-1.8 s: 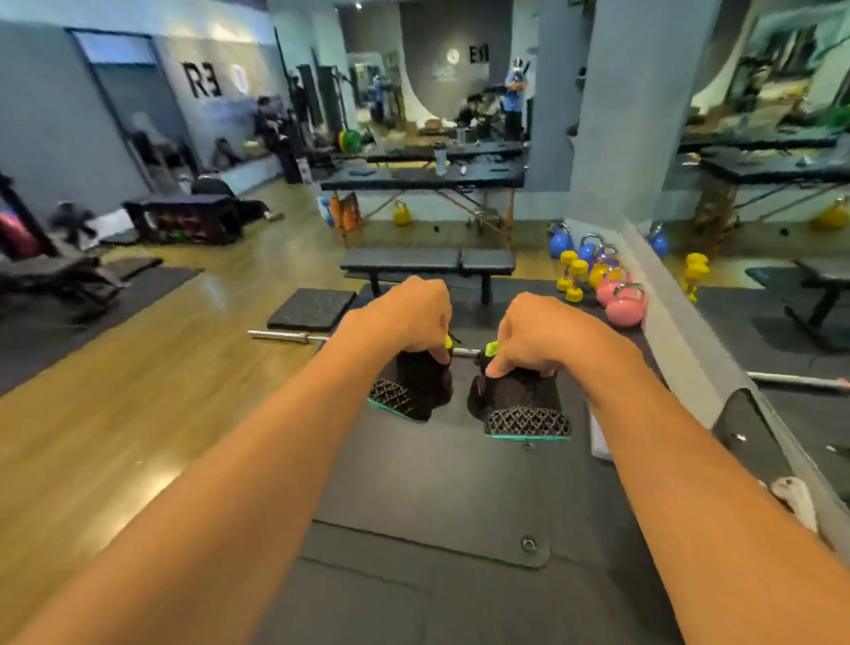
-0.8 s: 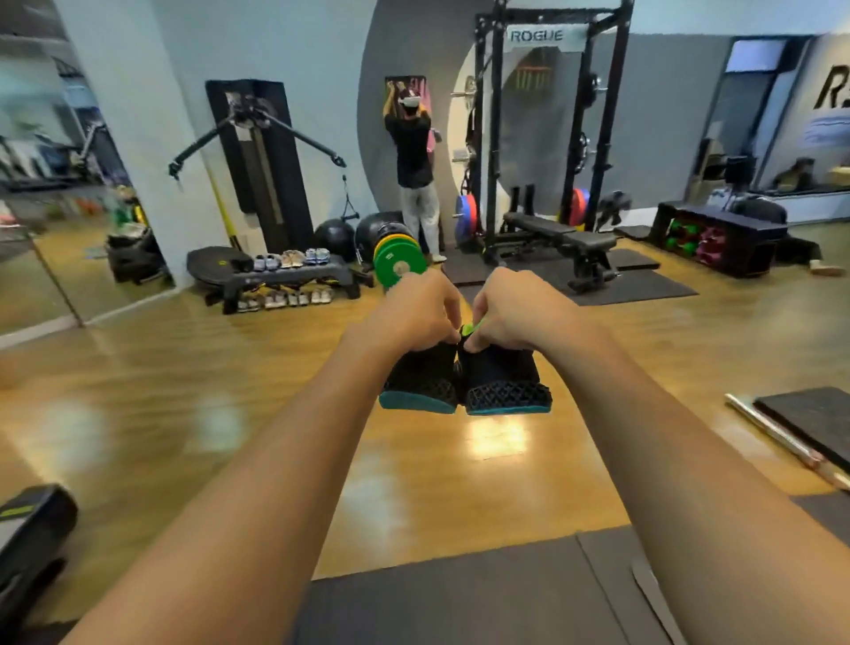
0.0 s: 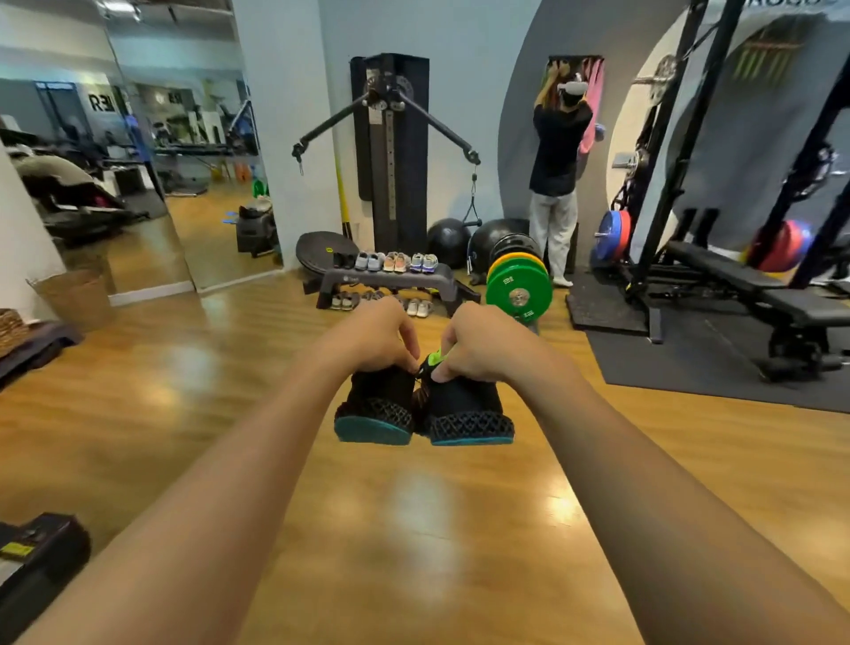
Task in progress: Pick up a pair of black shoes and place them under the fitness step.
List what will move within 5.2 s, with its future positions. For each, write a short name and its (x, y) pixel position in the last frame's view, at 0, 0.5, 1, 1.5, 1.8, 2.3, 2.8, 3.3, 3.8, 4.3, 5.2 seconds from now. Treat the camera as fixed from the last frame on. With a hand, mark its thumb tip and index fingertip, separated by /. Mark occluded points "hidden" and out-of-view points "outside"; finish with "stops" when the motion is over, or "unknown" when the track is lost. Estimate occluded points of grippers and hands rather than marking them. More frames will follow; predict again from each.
black sneaker with lime-green collar: (377, 406) (405, 265) (354, 225) (333, 209) (316, 213) (314, 231) (321, 276) (323, 305) (322, 304) (322, 305) (321, 274)
black sneaker with lime-green collar: (465, 406) (448, 275) (383, 231) (353, 218) (334, 219) (326, 235) (330, 273) (331, 302) (333, 306) (332, 307) (332, 295)
left hand: (421, 366)/(420, 361) (415, 264)/(415, 261) (359, 229)/(366, 227) (333, 214)/(339, 211) (318, 217)/(323, 215) (313, 237)/(318, 237) (319, 280)/(323, 281) (319, 311)/(322, 311) (319, 313)/(324, 311) (319, 312)/(323, 312) (331, 239)/(333, 239)
right hand: (427, 378)/(445, 364) (426, 266)/(437, 264) (372, 229)/(380, 230) (348, 218)/(351, 219) (329, 217)/(330, 218) (325, 238)/(326, 238) (331, 275)/(331, 276) (331, 306)/(331, 306) (331, 311)/(331, 310) (331, 314)/(330, 313) (338, 238)/(339, 236)

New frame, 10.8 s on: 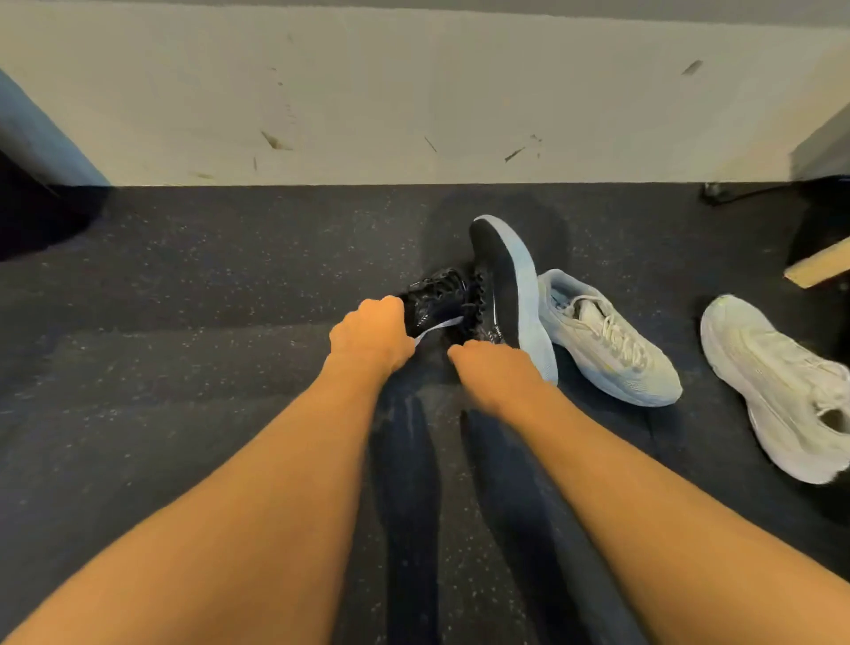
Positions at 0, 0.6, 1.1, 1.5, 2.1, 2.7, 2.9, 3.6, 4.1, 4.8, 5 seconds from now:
black sneaker with white sole: (428, 306) (352, 243) (343, 281) (339, 321) hidden hidden hidden hidden hidden hidden hidden
black sneaker with white sole: (510, 295) (517, 307) (432, 276) (439, 265) hidden hidden hidden hidden hidden hidden hidden
left hand: (406, 339)/(393, 318) (317, 279)/(328, 284) (344, 267)/(341, 284) (351, 246)/(343, 234) unknown
right hand: (471, 369)/(461, 356) (517, 382)/(506, 376) (458, 225)/(458, 223) (394, 215)/(427, 207) unknown

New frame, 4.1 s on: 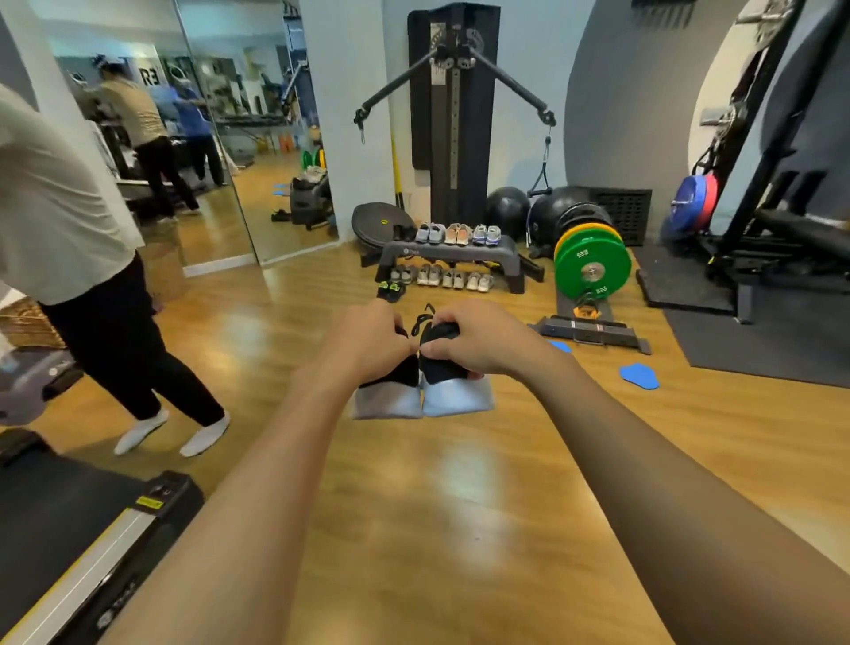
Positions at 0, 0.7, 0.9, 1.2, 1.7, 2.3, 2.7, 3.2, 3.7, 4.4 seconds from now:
black sneaker with white sole: (389, 388) (406, 213) (405, 206) (396, 196) (396, 189) (405, 221) (412, 264) (412, 287) (411, 278) (408, 179)
black sneaker with white sole: (453, 379) (428, 205) (423, 199) (411, 186) (408, 184) (413, 216) (421, 259) (420, 283) (419, 277) (412, 180)
left hand: (416, 340)/(395, 349) (418, 208)/(411, 207) (417, 201)/(411, 199) (404, 191)/(400, 190) (403, 190)/(399, 186) (402, 222)/(403, 219) (410, 267)/(410, 263) (408, 293)/(410, 290) (412, 281)/(412, 281) (428, 156)/(432, 157)
right hand: (416, 346)/(439, 346) (420, 206)/(427, 210) (417, 199)/(422, 202) (405, 189)/(409, 189) (405, 186)/(407, 189) (410, 220)/(412, 217) (419, 264)/(420, 262) (417, 291)/(417, 289) (417, 283)/(416, 282) (432, 164)/(434, 163)

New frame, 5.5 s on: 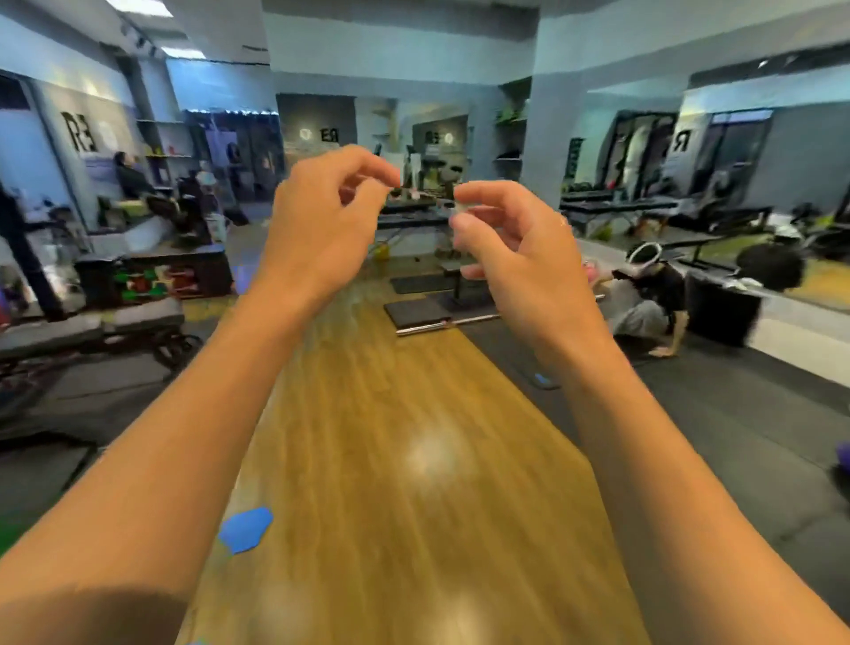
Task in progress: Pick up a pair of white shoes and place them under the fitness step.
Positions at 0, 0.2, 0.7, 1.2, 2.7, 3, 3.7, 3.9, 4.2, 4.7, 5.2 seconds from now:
left hand: (377, 180)/(405, 177) (508, 181)/(531, 179) (673, 192)/(690, 191) (737, 185)/(750, 184) outside outside outside outside outside outside outside
right hand: (457, 216)/(449, 194) (584, 201)/(577, 186) (721, 194)/(723, 185) (778, 199)/(781, 189) outside outside outside outside outside outside outside

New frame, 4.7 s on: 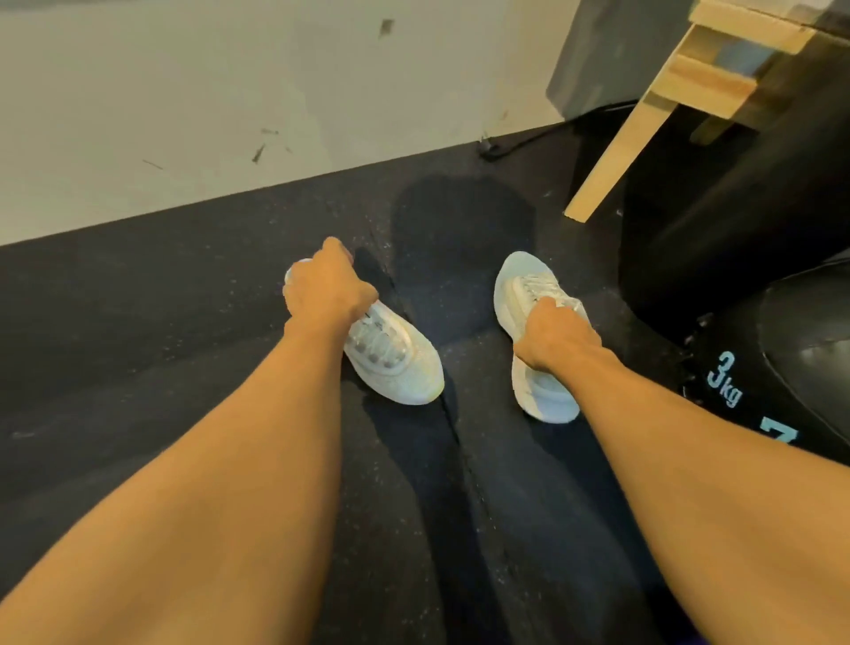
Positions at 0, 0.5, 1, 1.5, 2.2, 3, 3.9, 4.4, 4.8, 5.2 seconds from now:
white sneaker: (373, 339) (356, 341) (295, 243) (349, 336) (369, 285) hidden hidden hidden hidden hidden
white sneaker: (537, 335) (454, 307) (453, 301) (447, 334) (446, 322) hidden hidden hidden hidden hidden
left hand: (363, 290)/(344, 260) (339, 337)/(324, 327) (261, 253)/(271, 255) (368, 412)/(344, 394) (394, 265)/(379, 251) unknown
right hand: (519, 342)/(540, 312) (459, 307)/(485, 272) (457, 290)/(488, 269) (430, 364)/(432, 319) (421, 312)/(432, 281) unknown

